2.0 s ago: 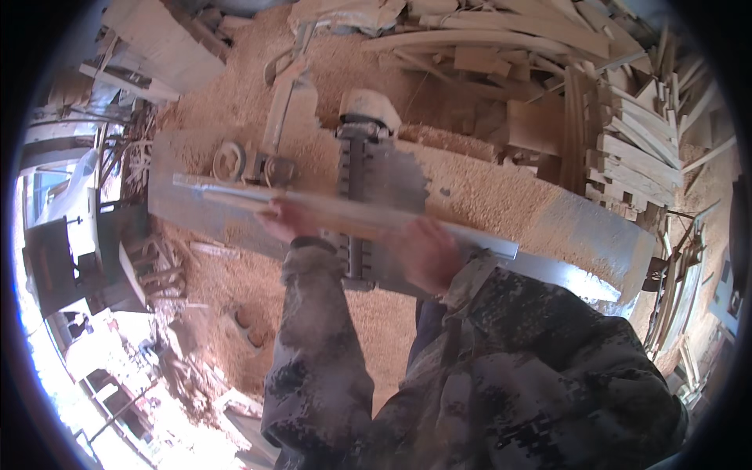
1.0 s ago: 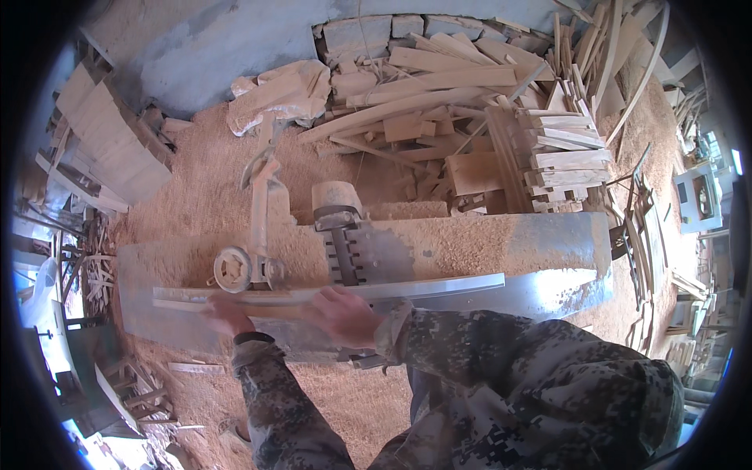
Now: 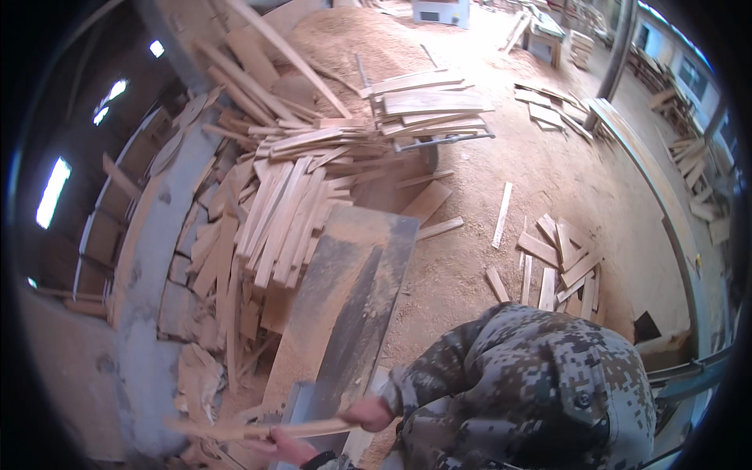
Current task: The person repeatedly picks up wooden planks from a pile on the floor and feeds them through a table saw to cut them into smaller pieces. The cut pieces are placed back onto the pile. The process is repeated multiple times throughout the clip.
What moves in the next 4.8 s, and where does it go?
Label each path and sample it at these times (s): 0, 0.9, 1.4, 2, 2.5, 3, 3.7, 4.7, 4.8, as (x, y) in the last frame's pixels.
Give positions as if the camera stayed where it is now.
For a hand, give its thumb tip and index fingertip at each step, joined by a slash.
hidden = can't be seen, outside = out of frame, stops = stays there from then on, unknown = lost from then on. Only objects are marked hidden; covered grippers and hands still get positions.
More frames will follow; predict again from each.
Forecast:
long light-brown wooden plank: (582, 269) (582, 269) (582, 269) (582, 269) (582, 269) (576, 261) (577, 225) (331, 421) (322, 420)
left hand: (264, 427)/(241, 427) (395, 253)/(394, 235) (428, 215)/(436, 202) (426, 268)/(426, 262) (491, 305)/(484, 301) (472, 299)/(466, 297) (567, 228)/(555, 236) (341, 401)/(332, 402) (325, 400)/(320, 409)
right hand: (360, 425)/(337, 418) (399, 181)/(401, 179) (519, 385)/(521, 389) (547, 305)/(546, 310) (551, 286)/(547, 293) (566, 274)/(563, 276) (595, 260)/(579, 262) (391, 322)/(369, 333) (367, 325)/(343, 341)

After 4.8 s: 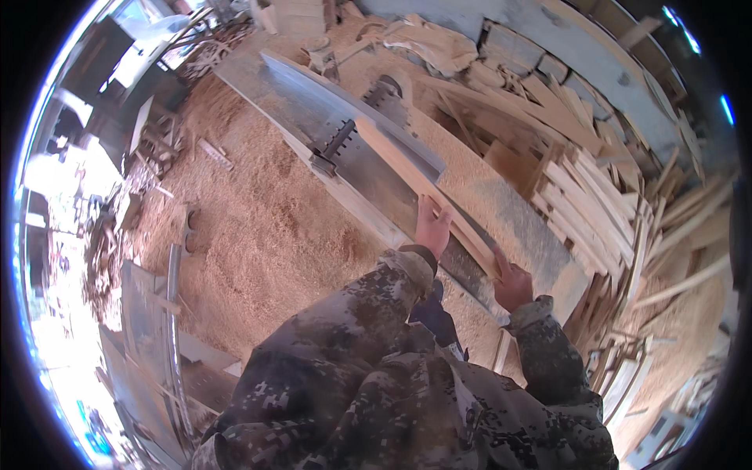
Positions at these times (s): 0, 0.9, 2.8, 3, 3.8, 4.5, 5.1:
long light-brown wooden plank: (428, 192) (361, 143) (378, 148) (349, 126) (366, 134) (419, 169) (396, 154)
left hand: (447, 204)/(435, 191) (358, 131)/(333, 121) (388, 147)/(362, 137) (348, 115)/(326, 107) (374, 128)/(349, 120) (417, 158)/(397, 155) (383, 138)/(370, 134)
right hand: (498, 276)/(496, 249) (407, 192)/(392, 160) (431, 208)/(417, 181) (388, 167)/(372, 141) (419, 184)/(405, 161) (486, 229)/(474, 213) (462, 205)/(454, 179)

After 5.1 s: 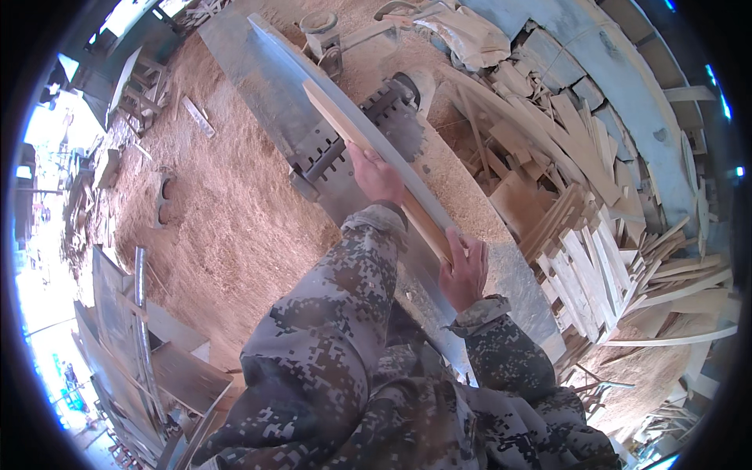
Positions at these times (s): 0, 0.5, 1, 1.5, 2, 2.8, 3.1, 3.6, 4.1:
long light-brown wooden plank: (382, 170) (386, 178) (381, 172) (350, 135) (297, 78) (325, 125) (410, 205) (420, 214) (404, 193)
left hand: (368, 150)/(352, 139) (366, 146)/(348, 135) (370, 151)/(348, 142) (341, 122)/(323, 113) (291, 65)/(284, 66) (341, 131)/(311, 114) (419, 208)/(391, 189) (416, 202)/(390, 186) (390, 172)/(367, 159)
right hand: (451, 260)/(450, 230) (468, 298)/(466, 290) (474, 297)/(469, 289) (440, 257)/(433, 244) (351, 157)/(355, 148) (381, 217)/(388, 198) (480, 314)/(486, 301) (490, 319)/(497, 305) (474, 298)/(480, 281)

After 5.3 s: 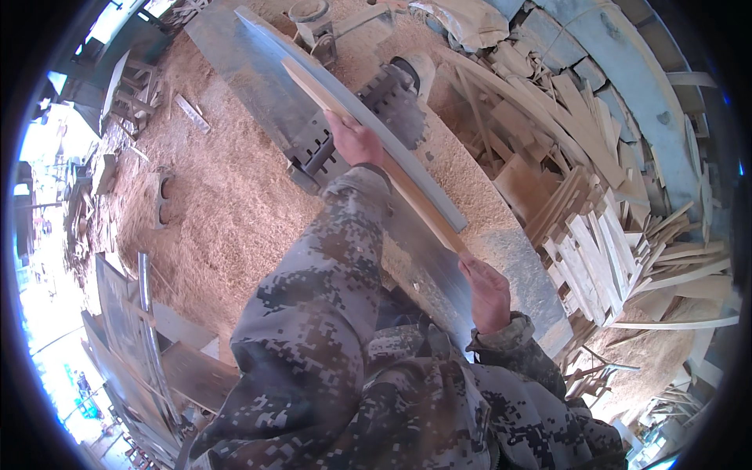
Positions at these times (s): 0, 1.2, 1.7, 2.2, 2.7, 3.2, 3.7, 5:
long light-brown wooden plank: (371, 149) (269, 58) (305, 98) (432, 217) (419, 198) (401, 175) (395, 173) (372, 148)
left hand: (345, 116)/(328, 107) (270, 49)/(257, 46) (319, 94)/(289, 84) (429, 205)/(401, 188) (408, 179)/(380, 164) (385, 155)/(360, 142) (367, 136)/(346, 126) (334, 110)/(319, 101)
right hand: (474, 275)/(467, 257) (301, 136)/(313, 116) (364, 189)/(361, 153) (501, 311)/(502, 292) (489, 292)/(491, 273) (474, 273)/(475, 251) (475, 271)/(478, 249) (469, 283)/(462, 258)

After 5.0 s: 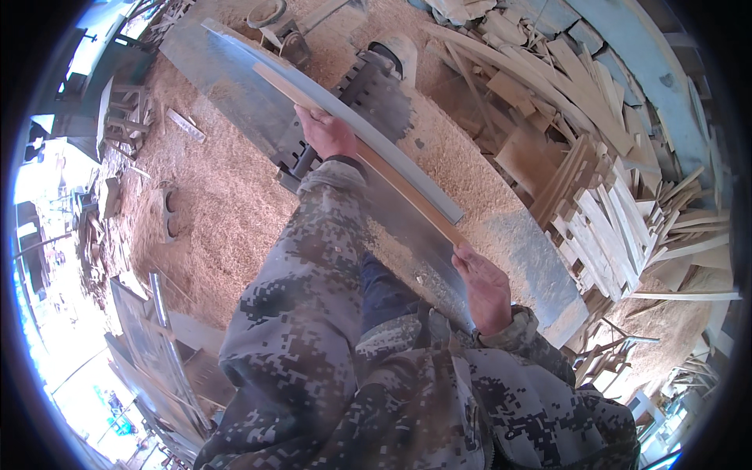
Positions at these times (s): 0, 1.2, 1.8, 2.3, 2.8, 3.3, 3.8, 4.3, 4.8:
long light-brown wooden plank: (356, 143) (288, 93) (260, 85) (247, 81) (295, 146) (414, 209) (382, 175) (297, 111) (244, 67)
left hand: (313, 108)/(298, 100) (249, 67)/(253, 66) (232, 68)/(227, 68) (258, 77)/(236, 72) (308, 185)/(295, 149) (418, 198)/(379, 182) (391, 168)/(353, 154) (303, 96)/(271, 89) (246, 49)/(236, 50)
right hand: (471, 275)/(463, 248) (368, 205)/(368, 174) (296, 157)/(310, 131) (279, 150)/(294, 127) (358, 198)/(352, 190) (485, 298)/(490, 278) (459, 275)/(460, 251) (370, 193)/(351, 164) (289, 114)/(274, 90)

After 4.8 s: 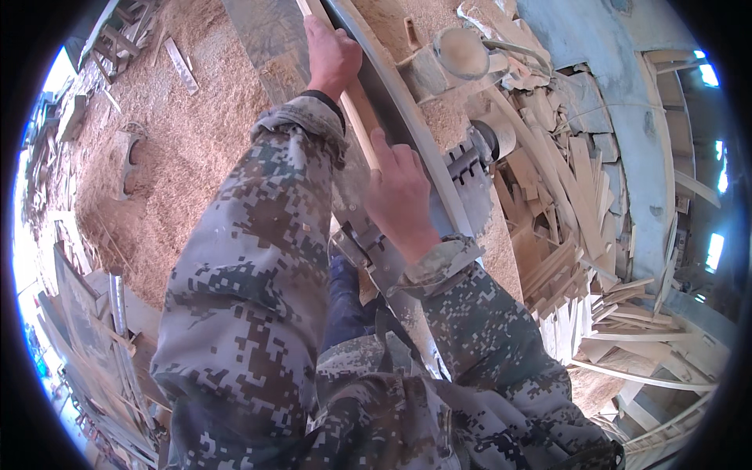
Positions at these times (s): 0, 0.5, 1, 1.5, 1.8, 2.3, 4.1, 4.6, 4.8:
long light-brown wooden plank: (338, 65) (398, 171) (464, 295) (456, 273) (452, 264) (455, 273) (345, 77) (392, 175) (436, 253)
left hand: (342, 35)/(325, 26) (402, 142)/(372, 114) (474, 304)/(454, 285) (459, 265)/(436, 243) (451, 249)/(428, 226) (450, 248)/(429, 225) (332, 34)/(320, 31) (403, 168)/(370, 137) (456, 273)/(431, 248)
right hand: (381, 170)/(379, 133) (434, 281)/(439, 253) (485, 365)/(487, 356) (479, 344)/(481, 334) (476, 338)/(478, 327) (488, 365)/(486, 354) (386, 232)/(394, 196) (430, 299)/(444, 272) (461, 341)/(474, 324)

